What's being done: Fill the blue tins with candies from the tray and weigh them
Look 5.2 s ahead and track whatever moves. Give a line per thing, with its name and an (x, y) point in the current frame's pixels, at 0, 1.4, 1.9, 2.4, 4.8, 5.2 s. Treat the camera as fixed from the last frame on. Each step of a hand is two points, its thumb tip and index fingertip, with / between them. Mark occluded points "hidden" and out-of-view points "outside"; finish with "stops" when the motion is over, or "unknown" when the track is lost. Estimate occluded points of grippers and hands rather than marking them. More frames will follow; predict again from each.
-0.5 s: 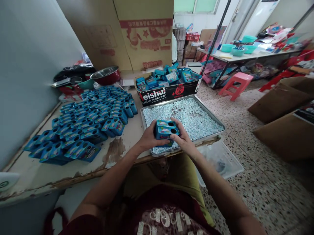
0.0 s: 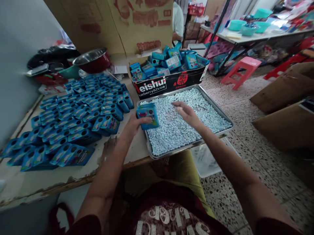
blue candy tin: (146, 108) (155, 106) (177, 98) (165, 101) (160, 103) (163, 104)
blue candy tin: (148, 117) (160, 111) (181, 104) (166, 108) stops
left hand: (153, 119)/(147, 111) (161, 108)/(153, 106) (183, 101)/(178, 99) (169, 115)/(160, 104) (163, 116)/(156, 104) (167, 117)/(159, 107)
right hand: (174, 110)/(170, 105) (181, 100)/(179, 101) (184, 101)/(181, 104) unknown

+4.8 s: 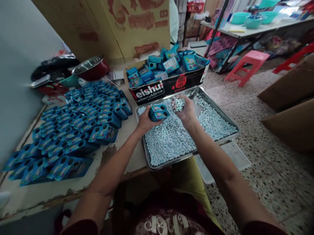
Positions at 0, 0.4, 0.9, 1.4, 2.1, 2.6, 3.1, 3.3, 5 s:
blue candy tin: (158, 108) (162, 109) (157, 107) (153, 109) (158, 112) (159, 113) (149, 107) (150, 111) (158, 114)
blue candy tin: (160, 115) (163, 115) (158, 114) (155, 118) (158, 119) (160, 120) (151, 114) (153, 119) (159, 122)
left hand: (162, 122)/(154, 110) (167, 123)/(157, 112) (163, 122)/(153, 110) (159, 126)/(150, 113) (161, 128)/(153, 113) (164, 128)/(155, 114) (155, 123)/(145, 109) (154, 128)/(146, 110) (163, 130)/(154, 115)

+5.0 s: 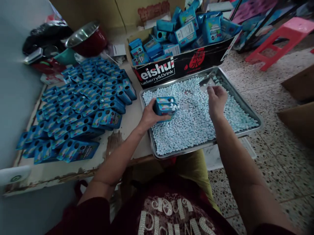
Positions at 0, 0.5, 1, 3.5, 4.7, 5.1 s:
blue candy tin: (165, 101) (162, 99) (163, 113) hidden hidden hidden
blue candy tin: (166, 110) (163, 110) (161, 123) (99, 138) stops
blue candy tin: (213, 29) (213, 29) (213, 29) (213, 29) (211, 34) (206, 24)
left hand: (171, 119)/(161, 102) (168, 121)/(162, 103) (162, 133)/(163, 110) unknown
right hand: (210, 84)/(204, 88) (200, 92)/(200, 94) (185, 102)/(188, 98) (189, 104)/(189, 106) (209, 39)/(220, 29) (199, 44)/(206, 17)

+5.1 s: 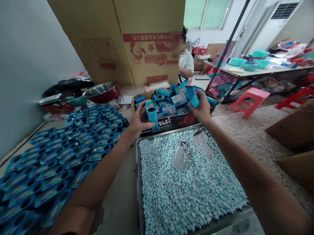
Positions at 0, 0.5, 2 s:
blue candy tin: (152, 115) (151, 147) outside
blue candy tin: (193, 97) (181, 141) outside
left hand: (156, 126)/(150, 102) (154, 159)/(151, 126) unknown
right hand: (189, 107)/(193, 93) (184, 143)/(180, 139) outside

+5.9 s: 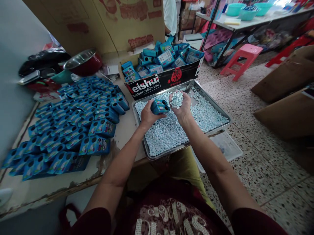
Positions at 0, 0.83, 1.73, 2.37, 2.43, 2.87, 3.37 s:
blue candy tin: (160, 110) (163, 112) (155, 109) (166, 109) (168, 109) (177, 110) (161, 110)
blue candy tin: (160, 103) (163, 106) (155, 103) (165, 102) (166, 102) (174, 101) (161, 104)
right hand: (180, 89)/(177, 92) (180, 80)/(174, 87) (190, 93)/(186, 97) (179, 112)/(179, 112) (179, 111)/(178, 111) (189, 106)/(184, 110) (185, 89)/(183, 89)

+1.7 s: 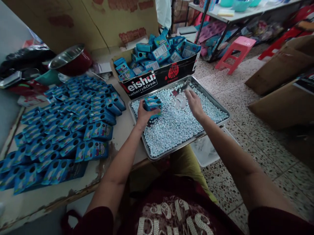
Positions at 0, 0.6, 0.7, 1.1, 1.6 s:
blue candy tin: (153, 108) (165, 108) (166, 108) (176, 108) (160, 109)
blue candy tin: (153, 101) (163, 100) (164, 100) (173, 99) (159, 102)
right hand: (189, 90)/(185, 94) (178, 110)/(178, 109) (178, 108)/(177, 108) (188, 103)/(183, 107) (184, 86)/(181, 86)

